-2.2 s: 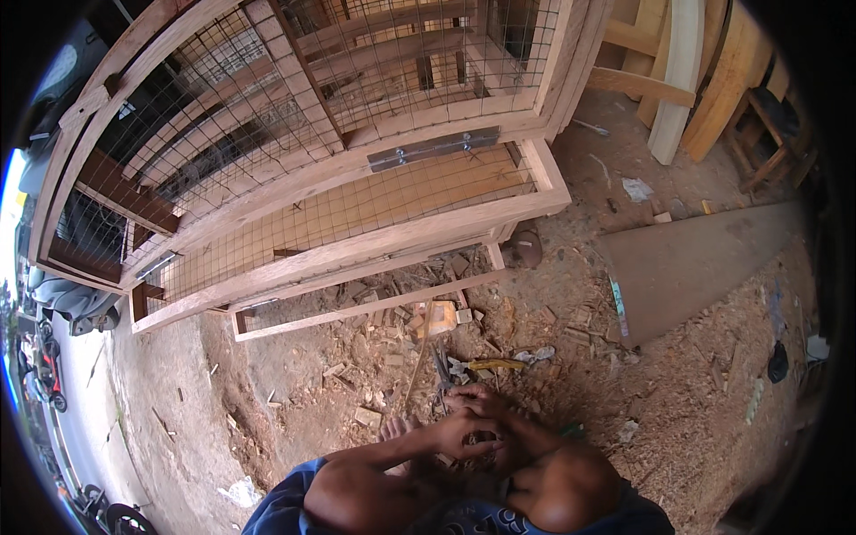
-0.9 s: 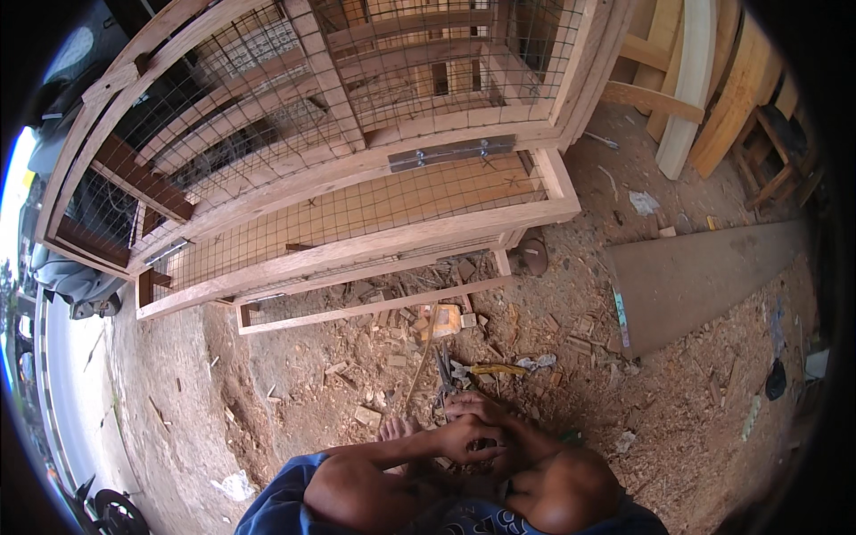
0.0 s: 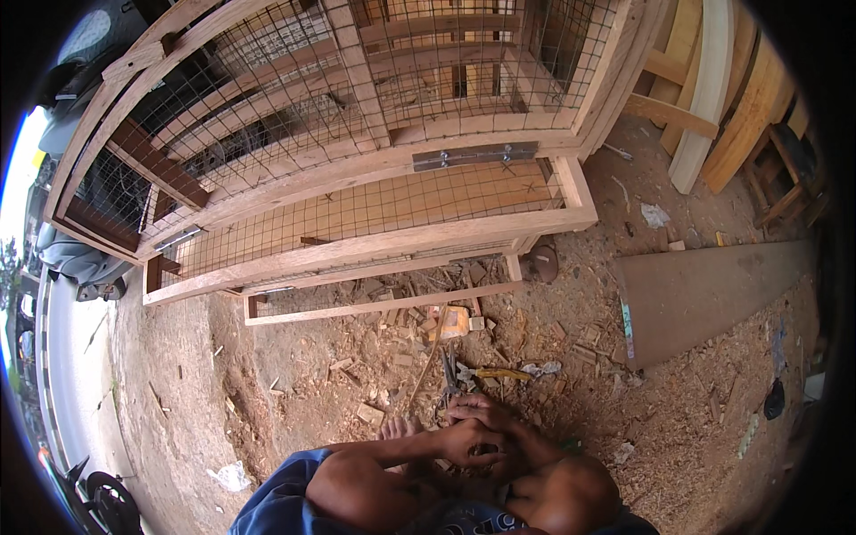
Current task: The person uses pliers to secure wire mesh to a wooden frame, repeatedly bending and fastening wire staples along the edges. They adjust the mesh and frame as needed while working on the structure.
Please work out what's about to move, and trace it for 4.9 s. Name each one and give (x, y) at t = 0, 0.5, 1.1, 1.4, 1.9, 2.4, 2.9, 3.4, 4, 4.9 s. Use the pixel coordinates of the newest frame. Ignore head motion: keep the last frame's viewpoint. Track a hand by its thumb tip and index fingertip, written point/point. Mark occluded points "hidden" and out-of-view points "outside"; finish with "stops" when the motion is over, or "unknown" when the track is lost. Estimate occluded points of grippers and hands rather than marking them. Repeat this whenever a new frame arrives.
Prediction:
left hand: (497, 459)/(501, 454) (494, 459)/(502, 452) (544, 476)/(582, 436) unknown
right hand: (452, 412)/(447, 420) (450, 411)/(447, 414) (442, 429)/(449, 416) (433, 440)/(441, 428) (460, 467)/(463, 456) (407, 433)/(410, 421) (388, 430)/(390, 417) (386, 432)/(389, 419) (384, 434)/(387, 421) (379, 446)/(380, 432)

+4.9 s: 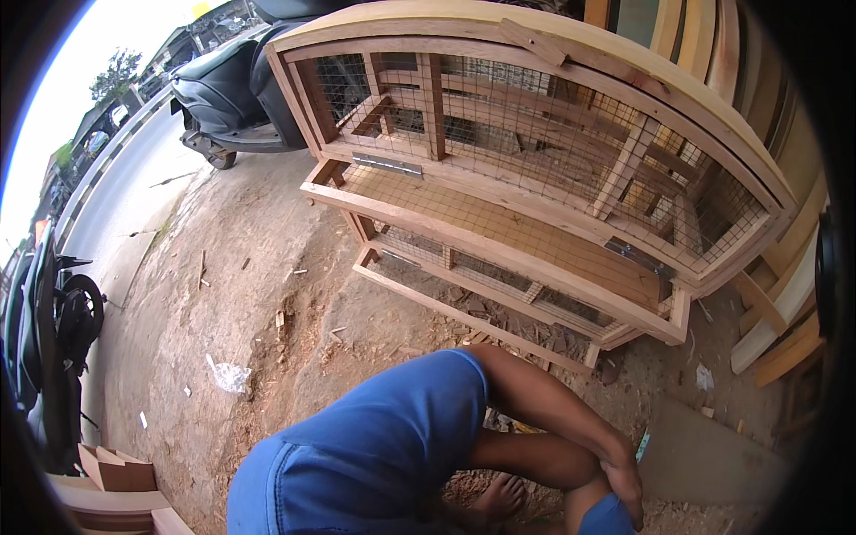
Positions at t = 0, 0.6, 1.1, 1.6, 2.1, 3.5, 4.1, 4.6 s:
large dark metal scissors: hidden hidden (486, 424) (486, 424) (485, 423) (575, 382) (582, 376) (590, 365)
left hand: (630, 527)/(608, 518) (626, 530)/(605, 521) (595, 437)/(587, 436) (475, 417)/(469, 409) (492, 424)/(476, 422) (583, 392)/(571, 378) (590, 383)/(579, 369) (603, 375)/(584, 359)
right hand: (428, 425)/(432, 415) (420, 429)/(424, 418) (348, 485)/(350, 466) (498, 459)/(503, 456) (473, 447)/(484, 445) (555, 396)/(553, 395) (569, 385)/(563, 391) (579, 376)/(571, 382)

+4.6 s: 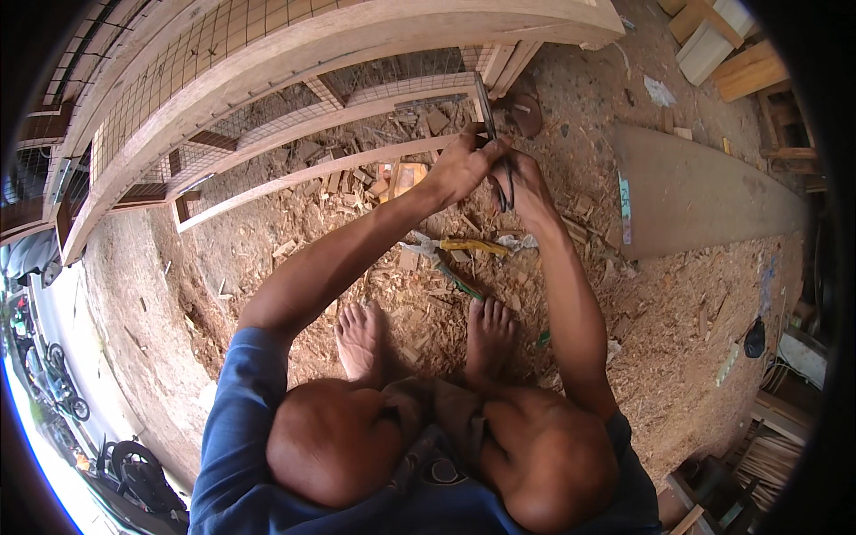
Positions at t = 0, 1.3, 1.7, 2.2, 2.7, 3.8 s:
large dark metal scissors: (491, 134) (490, 128) (488, 124) (487, 127) (491, 152) (489, 151)
left hand: (515, 140)/(482, 127) (511, 148)/(482, 133) (506, 150)/(488, 137) (503, 153)/(484, 136) (506, 170)/(504, 163) (511, 181)/(482, 159)
right hand: (485, 155)/(481, 166) (479, 143)/(483, 163) (482, 144)/(484, 162) (495, 146)/(484, 158) (491, 184)/(504, 182) (496, 158)/(476, 171)

